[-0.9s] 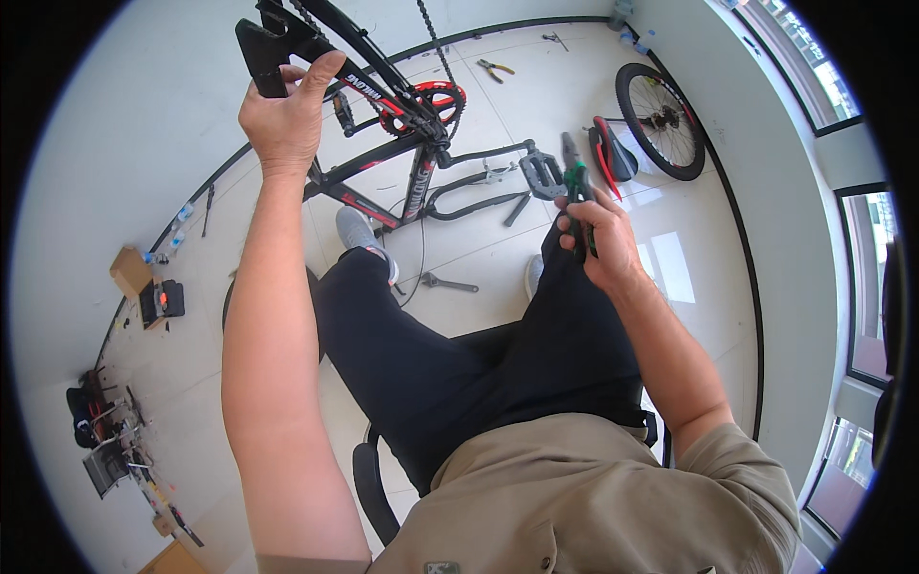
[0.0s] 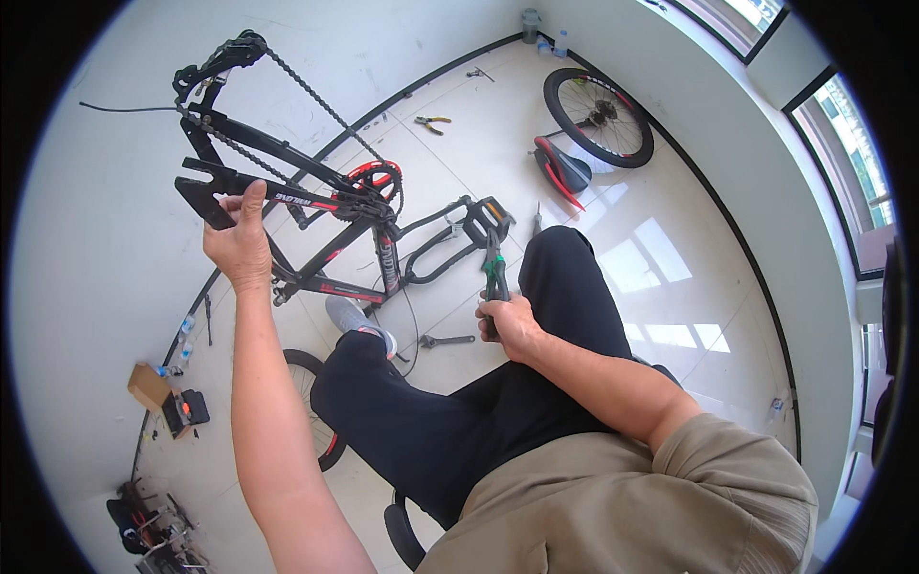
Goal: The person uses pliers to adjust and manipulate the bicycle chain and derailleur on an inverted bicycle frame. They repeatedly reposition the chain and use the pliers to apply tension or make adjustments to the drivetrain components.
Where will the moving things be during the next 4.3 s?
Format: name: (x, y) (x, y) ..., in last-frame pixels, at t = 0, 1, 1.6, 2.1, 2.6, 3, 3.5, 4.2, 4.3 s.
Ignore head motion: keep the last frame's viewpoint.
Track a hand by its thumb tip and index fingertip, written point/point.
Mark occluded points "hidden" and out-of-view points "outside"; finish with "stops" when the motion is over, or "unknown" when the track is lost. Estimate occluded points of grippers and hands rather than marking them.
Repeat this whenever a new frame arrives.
green-handled pliers: (494, 273) (514, 235) (522, 218) (442, 240) (385, 293) (451, 229) (515, 225) (413, 261) (419, 254)
black and red bicycle frame: (333, 212) (333, 211) (338, 208) (324, 211) (320, 210) (314, 212) (318, 218) (311, 213) (313, 212)
grey bicycle pedal with crank arm: (487, 222) (477, 238) (477, 211) (394, 243) (344, 299) (407, 229) (481, 215) (367, 271) (373, 264)
left hand: (261, 180)/(251, 204) (256, 181)/(250, 209) (255, 184)/(249, 212) (265, 184)/(256, 208) (271, 185)/(253, 207) (273, 189)/(252, 212) (279, 189)/(256, 210) (288, 186)/(261, 207) (288, 187)/(261, 207)
right hand: (481, 309)/(482, 303) (477, 248)/(493, 249) (491, 219)/(490, 218) (414, 252)/(414, 254) (354, 314)/(353, 317) (430, 245)/(432, 247) (493, 225)/(492, 229) (386, 284)/(389, 287) (393, 278)/(396, 281)

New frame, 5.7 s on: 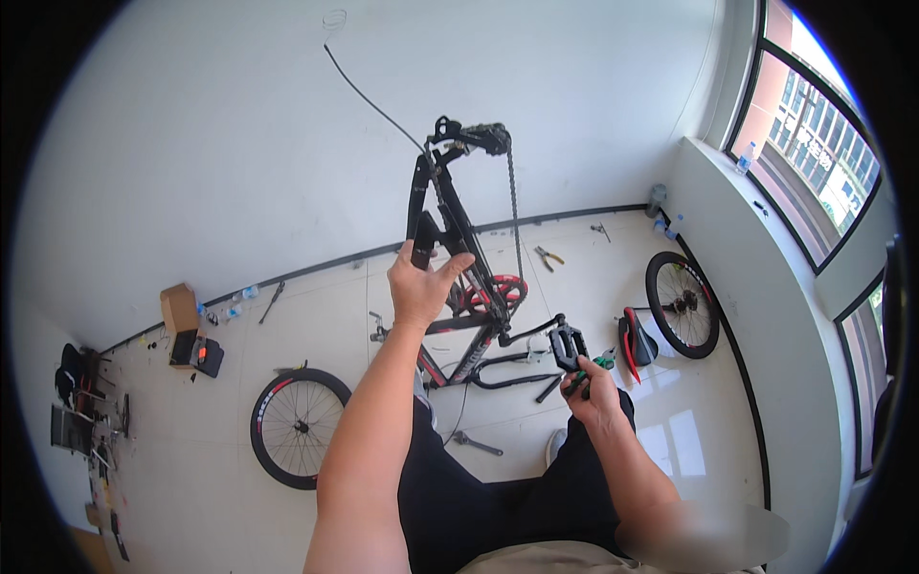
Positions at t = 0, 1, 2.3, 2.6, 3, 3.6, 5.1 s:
green-handled pliers: (595, 367) (584, 358) (567, 364) (564, 364) (557, 364) (571, 356) (511, 343)
black and red bicycle frame: (471, 294) (464, 294) (462, 289) (462, 289) (462, 289) (462, 289) (445, 300)
grey bicycle pedal with crank arm: (569, 347) (545, 346) (534, 348) (528, 349) (523, 349) (527, 349) (494, 356)
left hand: (474, 259)/(435, 252) (432, 293)/(396, 277) (525, 320)/(536, 325) (517, 321)/(525, 322) (508, 319)/(516, 320) (519, 311)/(523, 321) (482, 327)/(507, 328)
right hand: (580, 355)/(577, 363) (559, 357)/(556, 364) (551, 362)/(547, 366) (547, 363)/(543, 367) (543, 361)/(539, 364) (539, 362)/(541, 369) (493, 339)/(487, 347)

